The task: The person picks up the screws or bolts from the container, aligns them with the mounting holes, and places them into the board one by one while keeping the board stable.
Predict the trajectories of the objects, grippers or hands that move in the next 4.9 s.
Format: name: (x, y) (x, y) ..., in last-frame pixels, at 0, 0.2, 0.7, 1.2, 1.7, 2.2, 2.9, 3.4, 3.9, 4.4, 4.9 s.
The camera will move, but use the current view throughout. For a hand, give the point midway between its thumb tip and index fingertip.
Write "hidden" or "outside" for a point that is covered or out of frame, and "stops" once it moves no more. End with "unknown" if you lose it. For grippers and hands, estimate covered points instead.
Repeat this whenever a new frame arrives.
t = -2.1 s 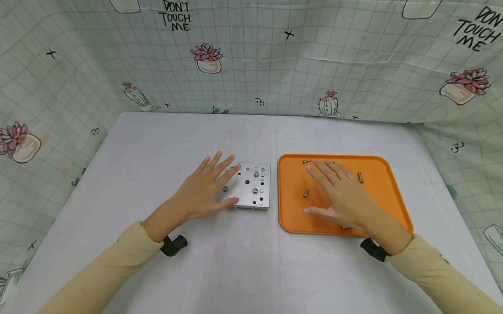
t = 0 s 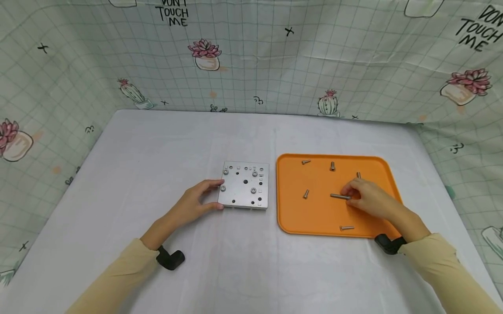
long silver bolt: (340, 196) (341, 196) (341, 196) (341, 192) (322, 180) (288, 166) (264, 165) (263, 164) (262, 165) stops
right hand: (344, 198) (345, 198) (345, 197) (342, 189) (322, 179) (288, 165) (265, 163) (263, 163) (261, 165) (261, 168) (262, 169)

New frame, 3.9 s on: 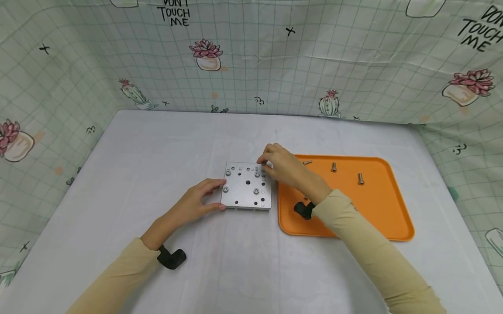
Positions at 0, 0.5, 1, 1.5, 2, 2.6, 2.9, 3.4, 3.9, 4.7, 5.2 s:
right hand: (262, 166) (262, 169) (263, 170) (273, 167) (297, 163) (328, 163) (333, 165) (335, 168) (335, 173) (336, 175) (329, 174)

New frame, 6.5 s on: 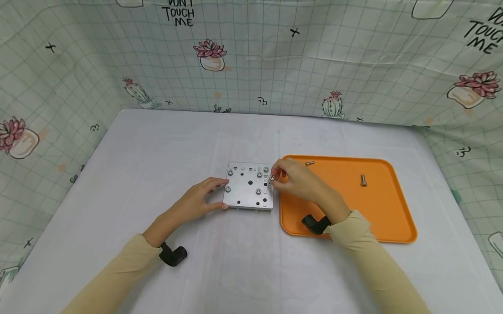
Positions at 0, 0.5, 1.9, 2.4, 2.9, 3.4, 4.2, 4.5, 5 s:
right hand: (275, 180) (271, 182) (321, 174) (360, 172) (364, 179) (363, 184) (366, 183) (366, 181) (364, 174)

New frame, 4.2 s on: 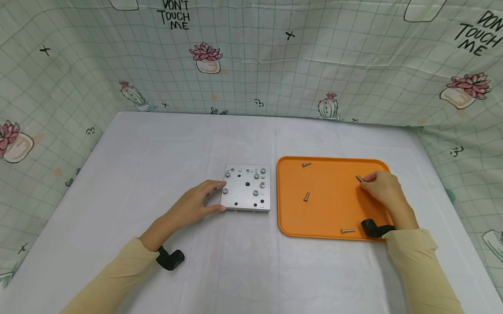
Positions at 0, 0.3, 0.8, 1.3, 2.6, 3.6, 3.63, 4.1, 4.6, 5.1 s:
medium silver bolt: (361, 180) (361, 178) (358, 175) (345, 171) (271, 191) (262, 196) (262, 197) (262, 199) stops
right hand: (362, 184) (362, 181) (360, 174) (347, 171) (270, 189) (262, 196) (262, 196) (261, 200) (261, 200) (277, 191)

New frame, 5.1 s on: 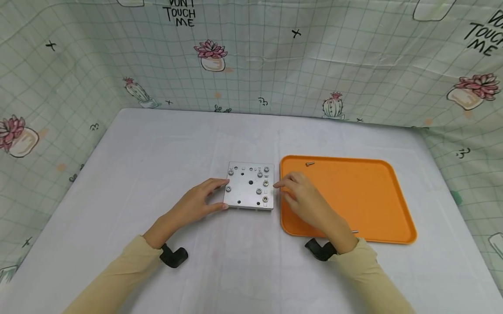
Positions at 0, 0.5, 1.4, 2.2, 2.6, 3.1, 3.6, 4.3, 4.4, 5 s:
small silver screw: (310, 197) (310, 197) (309, 198) (309, 198) (302, 195) (282, 196) (260, 199) stops
right hand: (281, 190) (305, 185) (310, 201) (311, 199) (306, 196) (287, 197) (264, 201) stops

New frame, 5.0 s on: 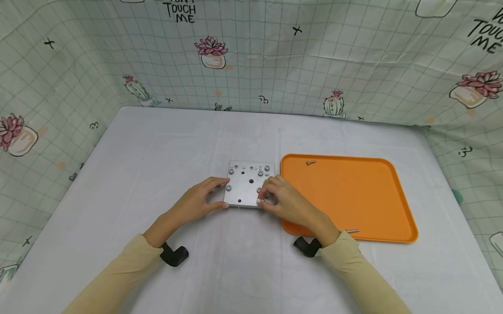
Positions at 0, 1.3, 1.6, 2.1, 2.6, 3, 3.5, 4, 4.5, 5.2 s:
small silver screw: (310, 162) (310, 162) (310, 162) (311, 163) (311, 163) (311, 163) (309, 166) (305, 169) (289, 172) (255, 187)
right hand: (262, 202) (298, 169) (308, 163) (308, 164) (311, 167) (310, 167) (311, 168) (306, 171) (291, 173) (258, 189)

